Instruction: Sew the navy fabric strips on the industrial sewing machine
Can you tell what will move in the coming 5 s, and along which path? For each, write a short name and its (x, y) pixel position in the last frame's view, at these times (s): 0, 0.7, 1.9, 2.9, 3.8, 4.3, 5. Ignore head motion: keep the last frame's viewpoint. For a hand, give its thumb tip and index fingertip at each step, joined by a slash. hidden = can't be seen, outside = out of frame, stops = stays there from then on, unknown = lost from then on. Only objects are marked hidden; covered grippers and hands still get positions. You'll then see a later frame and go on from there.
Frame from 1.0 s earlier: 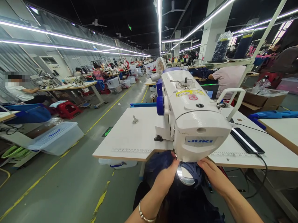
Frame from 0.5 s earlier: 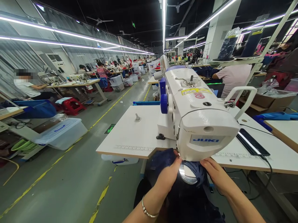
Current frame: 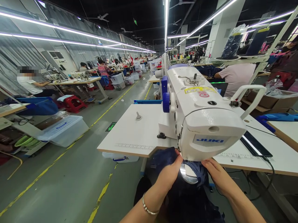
navy fabric strips: (186, 185) (184, 184) (185, 201) (193, 214) (188, 187) (188, 186) (189, 190)
left hand: (182, 153)/(180, 156) (175, 155)/(179, 167) (161, 165)/(164, 173) outside/(187, 199) (185, 161)/(183, 159) (184, 161)/(182, 160) (185, 162)/(183, 162)
right hand: (201, 158)/(195, 160) (199, 159)/(193, 159) (217, 191)/(223, 205) (211, 214)/(209, 214) unknown

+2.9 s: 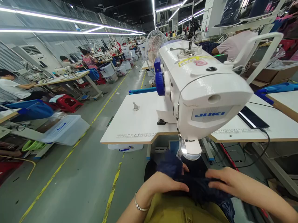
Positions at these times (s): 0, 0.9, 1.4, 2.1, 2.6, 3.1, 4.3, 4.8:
navy fabric strips: (196, 185) (189, 164) (189, 164) (190, 167) (190, 166) (190, 165) (192, 165) (193, 165)
left hand: (192, 193)/(190, 174) (185, 142)/(183, 141) (184, 142)/(183, 141) (185, 143)/(183, 143) (187, 143)/(183, 143) (188, 142)/(184, 143) (188, 140)/(185, 143) unknown

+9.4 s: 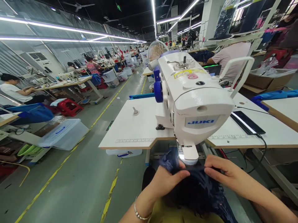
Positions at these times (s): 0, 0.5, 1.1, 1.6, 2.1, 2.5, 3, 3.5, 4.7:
navy fabric strips: (196, 183) (189, 170) stops
left hand: (188, 172)/(185, 170) (183, 146)/(181, 144) (183, 145)/(181, 145) (183, 147)/(182, 143) (184, 147)/(183, 146) (184, 146)/(184, 146) (186, 146)/(184, 146) (186, 144)/(185, 141) (182, 142)/(182, 140)
right hand: (204, 167)/(210, 176) (201, 120)/(201, 124) (201, 119)/(199, 121) (198, 144)/(195, 143) (200, 148)/(196, 147) (200, 151)/(190, 145) (199, 152)/(188, 147) (189, 144)/(186, 138) (198, 143)/(199, 145)

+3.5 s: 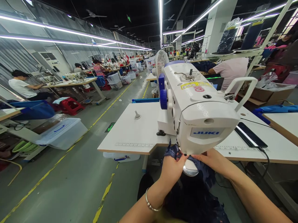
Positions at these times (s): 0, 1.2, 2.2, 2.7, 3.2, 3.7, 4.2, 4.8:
navy fabric strips: (192, 181) (191, 181) (188, 182) (195, 160) (194, 169) (204, 198) (196, 198) (198, 197)
left hand: (188, 153)/(187, 149) (185, 150)/(184, 148) (182, 152)/(180, 152) unknown
right hand: (191, 153)/(188, 146) (200, 152)/(200, 154) (199, 154)/(195, 151) (193, 152)/(195, 149) (196, 153)/(197, 150) (229, 193)/(221, 187) (204, 194)/(196, 184) (204, 183)/(209, 192)

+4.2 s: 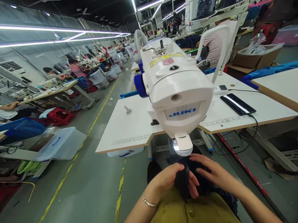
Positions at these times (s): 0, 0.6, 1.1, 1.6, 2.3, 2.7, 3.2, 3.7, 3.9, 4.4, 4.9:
navy fabric strips: (193, 175) (193, 175) (188, 161) (187, 162) (188, 163) (186, 163) (186, 163) (185, 163) (186, 162) (188, 161) (189, 160)
left hand: (184, 167)/(198, 186) (183, 165)/(183, 170) (176, 140)/(176, 137) (175, 140)/(176, 140) (176, 140)/(177, 135) (177, 140)/(178, 139) (178, 140)/(178, 138) (179, 139)/(178, 136) (180, 138)/(180, 135) (178, 137)/(178, 133) (174, 137)/(172, 135)
right hand: (200, 169)/(193, 162) (197, 161)/(203, 167) (193, 115)/(192, 118) unknown

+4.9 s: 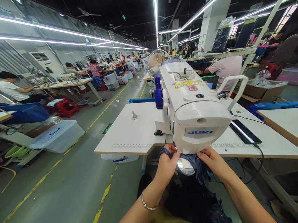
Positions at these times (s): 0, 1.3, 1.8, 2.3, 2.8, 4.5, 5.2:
navy fabric strips: (192, 180) (190, 180) (188, 179) (196, 183) (197, 183) (193, 180) (192, 180)
left hand: (179, 151)/(177, 149) (181, 151)/(179, 150) (176, 153)/(174, 155) (164, 154)/(162, 157) (164, 156)/(163, 159) (182, 156)/(179, 154) (182, 156)/(180, 157)
right hand: (197, 152)/(197, 151) (198, 152)/(197, 154) (197, 154)/(193, 151) (194, 152)/(193, 151) (195, 154)/(195, 153) (193, 124)/(194, 126) (203, 132)/(200, 134)

